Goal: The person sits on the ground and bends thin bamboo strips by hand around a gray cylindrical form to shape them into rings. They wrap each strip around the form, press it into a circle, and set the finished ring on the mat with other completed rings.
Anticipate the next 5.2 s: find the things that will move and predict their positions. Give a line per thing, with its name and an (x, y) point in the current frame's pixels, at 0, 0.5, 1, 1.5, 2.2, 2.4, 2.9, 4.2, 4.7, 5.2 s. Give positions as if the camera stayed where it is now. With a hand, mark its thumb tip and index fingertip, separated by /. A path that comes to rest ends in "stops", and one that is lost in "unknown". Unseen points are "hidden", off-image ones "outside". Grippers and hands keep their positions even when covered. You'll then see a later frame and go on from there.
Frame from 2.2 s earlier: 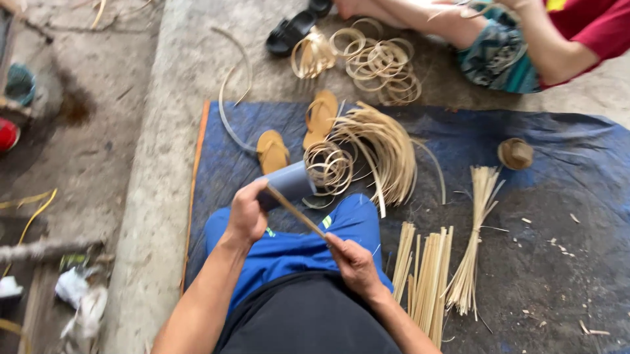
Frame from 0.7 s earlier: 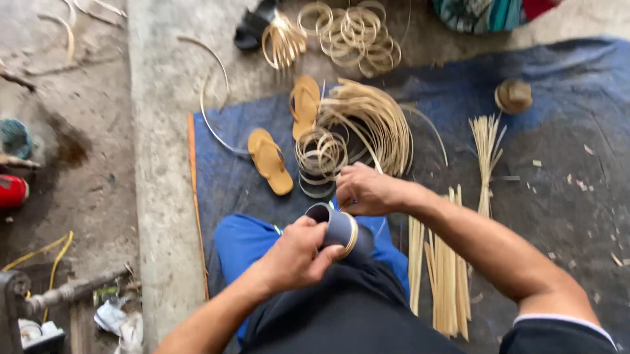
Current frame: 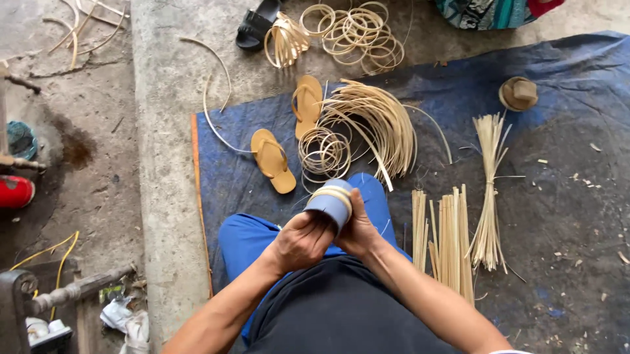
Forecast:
gray cylindrical pipe form: (329, 206) (311, 204) (312, 241) (314, 242) (300, 232) (294, 225) (276, 184) (281, 195) (269, 186) (275, 190)
thin bamboo strip: (333, 194) (304, 174) hidden hidden hidden hidden hidden hidden hidden hidden
thin bamboo strip: hidden hidden hidden hidden (437, 259) (434, 256) (336, 209) (303, 218) (301, 213) (291, 211)
left hand: (327, 233)/(332, 220) (315, 227)/(312, 222) (323, 255)/(310, 253) (323, 255)/(314, 250) (302, 237)/(298, 231) (293, 228)/(291, 222) (270, 184)/(275, 182) (275, 198)/(279, 192) (266, 190)/(271, 183) (250, 187)/(265, 183)
right hand: (350, 190)/(317, 198) (351, 191)/(330, 207) (391, 149)/(400, 154) (414, 265)/(428, 267) (434, 266)/(437, 268) (437, 263)/(439, 268) (363, 233)/(363, 228) (318, 233)/(317, 217) (327, 237)/(319, 214) (323, 239)/(314, 221)

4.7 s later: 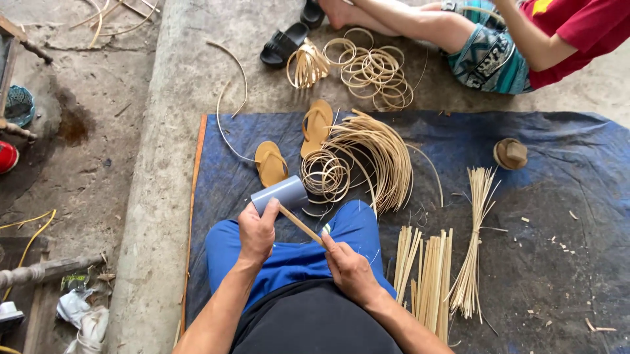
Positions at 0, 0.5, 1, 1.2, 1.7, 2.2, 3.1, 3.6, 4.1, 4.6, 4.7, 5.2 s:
gray cylindrical pipe form: (279, 196) (283, 200) (292, 208) (290, 202) (351, 273) (308, 172) (257, 183) (243, 189) (136, 239) (201, 190) (211, 185) (247, 188)
thin bamboo strip: (305, 227) (295, 224) (302, 231) (302, 229) (397, 208) (322, 192) (268, 240) (270, 226) (200, 214) (227, 225) (236, 223) (259, 233)
thin bamboo sliver: hidden hidden hidden hidden hidden hidden (260, 281) (273, 239) (208, 226) (207, 203) stops
left hand: (275, 200)/(280, 193) (259, 193)/(273, 192) (275, 203)/(285, 200) (275, 199)/(287, 195) (340, 261)/(344, 258) (304, 173)/(303, 171) (230, 180)/(241, 179) (219, 190)/(227, 190) (114, 248)/(126, 239) (167, 200)/(175, 188) (179, 194)/(189, 185) (215, 185)/(231, 182)
right hand: (326, 255)/(323, 232) (322, 257)/(316, 238) (321, 256)/(316, 237) (319, 255)/(315, 235) (354, 253)/(347, 244) (335, 238)/(335, 218) (320, 269)/(316, 239) (298, 255)/(298, 253) (233, 225)/(237, 222) (278, 241)/(281, 243) (286, 243)/(287, 245) (305, 245)/(304, 250)

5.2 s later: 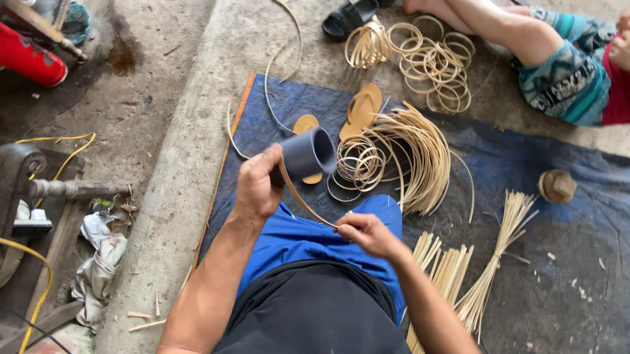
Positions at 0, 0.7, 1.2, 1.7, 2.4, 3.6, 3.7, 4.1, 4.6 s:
gray cylindrical pipe form: (304, 155) (323, 164) (355, 245) (354, 224) (346, 220) (342, 261) (341, 259) (324, 233) (311, 197)
thin bamboo strip: (302, 203) (331, 177) (365, 246) (357, 213) (342, 189) hidden hidden hidden hidden
thin bamboo strip: hidden hidden hidden hidden hidden (415, 297) (418, 297) (424, 301) (413, 253)
left hand: (274, 145)/(289, 146) (322, 170)/(316, 164) (352, 266)/(339, 250) (348, 247)/(349, 238) (352, 240)/(342, 238) (347, 266)/(345, 261) (344, 262)/(343, 258) (323, 233)/(324, 232) (309, 197)/(311, 193)
right hand: (341, 226)/(338, 230) (343, 222)/(343, 202) (369, 229)/(370, 226) (371, 214)/(351, 220) (357, 231)/(356, 244) (401, 308)/(407, 312) (406, 307)/(409, 312) (419, 310)/(420, 315) (417, 271)/(417, 272)

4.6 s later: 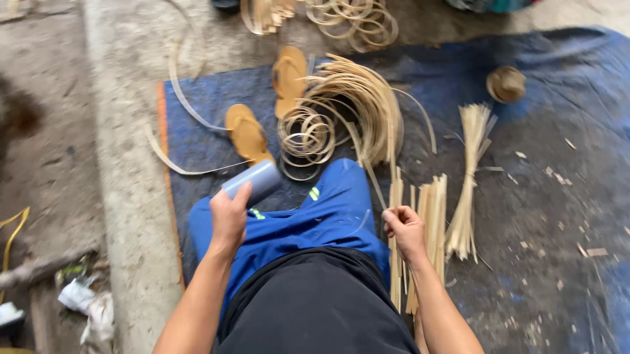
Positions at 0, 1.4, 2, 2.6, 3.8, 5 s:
gray cylindrical pipe form: (251, 183) (237, 162) (252, 168) (323, 232) (290, 210) (305, 220)
thin bamboo strip: (380, 197) (283, 203) (276, 201) (361, 155) (295, 194) (286, 144)
left hand: (247, 184)/(250, 178) (229, 163)/(234, 156) (226, 167)/(239, 162) (309, 226)/(315, 222) (283, 235)/(290, 222) (319, 241)/(303, 234)
right hand: (388, 212)/(389, 213) (317, 234)/(314, 213) (316, 237)/(308, 219) (348, 188)/(349, 182) (311, 185)/(315, 190) (340, 169)/(344, 173)

